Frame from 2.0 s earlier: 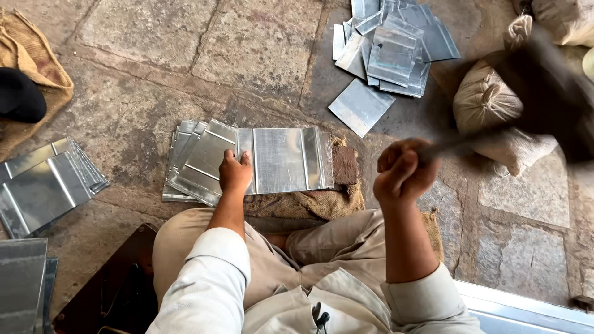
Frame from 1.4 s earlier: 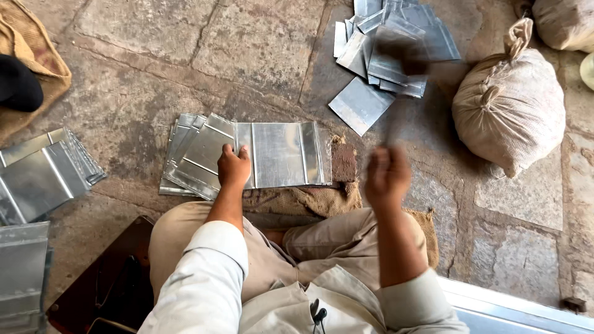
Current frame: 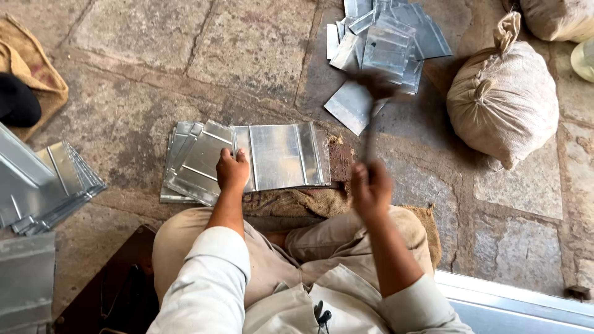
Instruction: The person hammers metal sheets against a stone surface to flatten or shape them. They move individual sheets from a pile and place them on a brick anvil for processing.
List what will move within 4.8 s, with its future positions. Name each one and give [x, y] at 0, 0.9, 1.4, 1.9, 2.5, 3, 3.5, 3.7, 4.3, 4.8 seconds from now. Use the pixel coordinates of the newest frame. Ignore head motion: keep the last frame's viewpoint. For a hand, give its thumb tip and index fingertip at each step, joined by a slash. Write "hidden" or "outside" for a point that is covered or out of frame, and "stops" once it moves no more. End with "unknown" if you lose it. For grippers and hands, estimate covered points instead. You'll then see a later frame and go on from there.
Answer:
metal hammer: [373, 125] [469, 94] [347, 138] [322, 163] [398, 160] [443, 92] [331, 148] [425, 101] [354, 132] [316, 182]
left hand: [241, 151]/[232, 157] [243, 149]/[235, 154] [242, 149]/[233, 153] [240, 149]/[232, 153] [241, 147]/[233, 153] [243, 146]/[236, 152] [240, 146]/[233, 153] [239, 146]/[232, 152] [232, 147]/[227, 154] [231, 145]/[226, 152]
right hand: [355, 165]/[354, 172] [436, 137]/[410, 128] [352, 147]/[344, 163] [329, 162]/[326, 174] [374, 169]/[359, 162] [426, 141]/[402, 133] [340, 162]/[336, 176] [416, 147]/[393, 139] [356, 153]/[348, 161] [319, 185]/[321, 190]

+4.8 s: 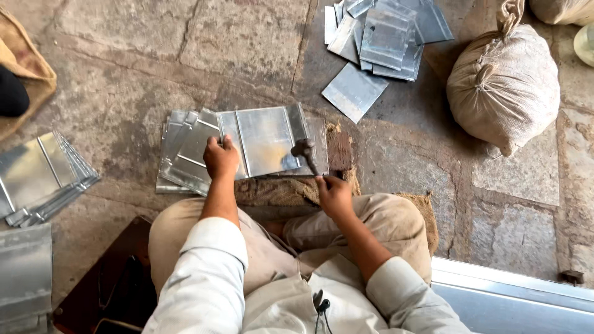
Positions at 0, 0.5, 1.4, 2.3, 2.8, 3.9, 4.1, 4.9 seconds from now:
metal hammer: [314, 171] [421, 166] [314, 171] [337, 137] [314, 174] [314, 154] [320, 158] [398, 120]
left hand: [227, 133]/[222, 140] [224, 133]/[221, 141] [228, 133]/[217, 141] [226, 132]/[219, 142] [225, 132]/[218, 142] [226, 132]/[220, 142] [226, 133]/[221, 142] [230, 129]/[219, 123]
right hand: [317, 173]/[318, 178] [389, 179]/[370, 162] [320, 172]/[320, 174] [342, 159]/[338, 154] [318, 181]/[319, 182] [321, 165]/[323, 163] [320, 166]/[319, 165] [382, 148]/[372, 142]

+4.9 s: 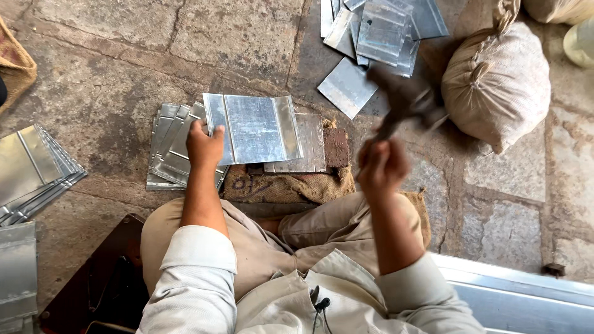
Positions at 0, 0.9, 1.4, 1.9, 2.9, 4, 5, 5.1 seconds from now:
metal hammer: [392, 121] [318, 162] [321, 159] [354, 145] [376, 99] [330, 143] [324, 150] [320, 155]
ribbed metal sheet: [252, 129] [252, 134] [254, 131] [254, 133] [257, 138] [258, 135] [259, 138] [260, 141]
left hand: [220, 126]/[208, 119] [220, 128]/[210, 118] [220, 128]/[212, 117] [222, 128]/[210, 117] [224, 130]/[222, 120] [226, 129]/[214, 117] stops
right hand: [376, 148]/[366, 142] [323, 169]/[324, 170] [327, 161]/[324, 166] [347, 158]/[342, 157] [371, 126]/[360, 127] [333, 156]/[330, 156] [327, 153]/[325, 158] [321, 155]/[322, 162]

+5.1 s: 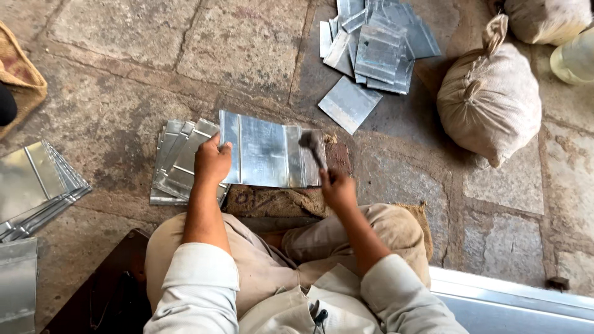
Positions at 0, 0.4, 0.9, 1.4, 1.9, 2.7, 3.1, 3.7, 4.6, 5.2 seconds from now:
metal hammer: [320, 164] [350, 138] [324, 148] [333, 164] [344, 193] [340, 191] [405, 158] [328, 177] [520, 225] [521, 217]
ribbed metal sheet: [262, 151] [260, 150] [263, 152] [264, 153] [274, 133] [274, 157] [261, 149] [263, 147] [266, 149] [267, 154]
left hand: [229, 141]/[219, 129] [228, 142]/[222, 132] [230, 145]/[226, 135] [228, 147]/[222, 142] [238, 158]/[236, 151] [243, 159]/[232, 168] [241, 150]/[221, 165] [247, 146]/[224, 161] [248, 149]/[220, 156] [248, 150]/[221, 157]
right hand: [322, 164]/[323, 171] [339, 152]/[336, 149] [324, 154]/[323, 155] [332, 165]/[329, 172] [337, 192]/[340, 194] [332, 192]/[336, 195] [383, 177]/[386, 175] [331, 194]/[334, 196] [465, 223]/[449, 201] [469, 211]/[447, 208]

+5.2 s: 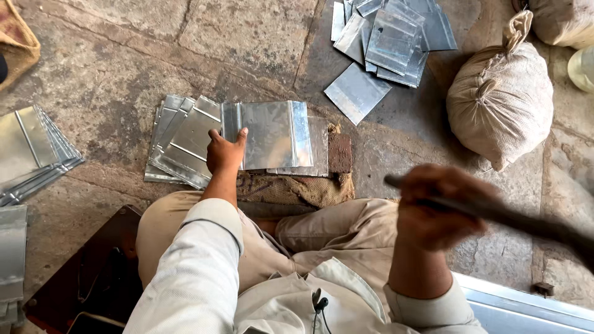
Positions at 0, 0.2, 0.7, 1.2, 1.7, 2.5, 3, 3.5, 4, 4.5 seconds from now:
metal hammer: [520, 221] [384, 204] [524, 218] [405, 139] [324, 158] [424, 126] [329, 150] [334, 168] [487, 208] [472, 120]
left hand: [247, 130]/[218, 134] [249, 128]/[221, 133] [247, 131]/[218, 134] [248, 130]/[216, 129] [246, 131]/[214, 132] [245, 133]/[214, 131] [243, 135]/[211, 132] [243, 137]/[210, 133] [243, 140]/[211, 135] [242, 143]/[209, 135]
right hand: [469, 210]/[447, 205] [363, 202]/[352, 200] [476, 218]/[450, 194] [392, 172]/[375, 172] [332, 176]/[329, 183] [408, 168]/[390, 160] [336, 164]/[333, 170] [339, 187]/[331, 182] [433, 199]/[415, 178] [428, 159]/[413, 150]

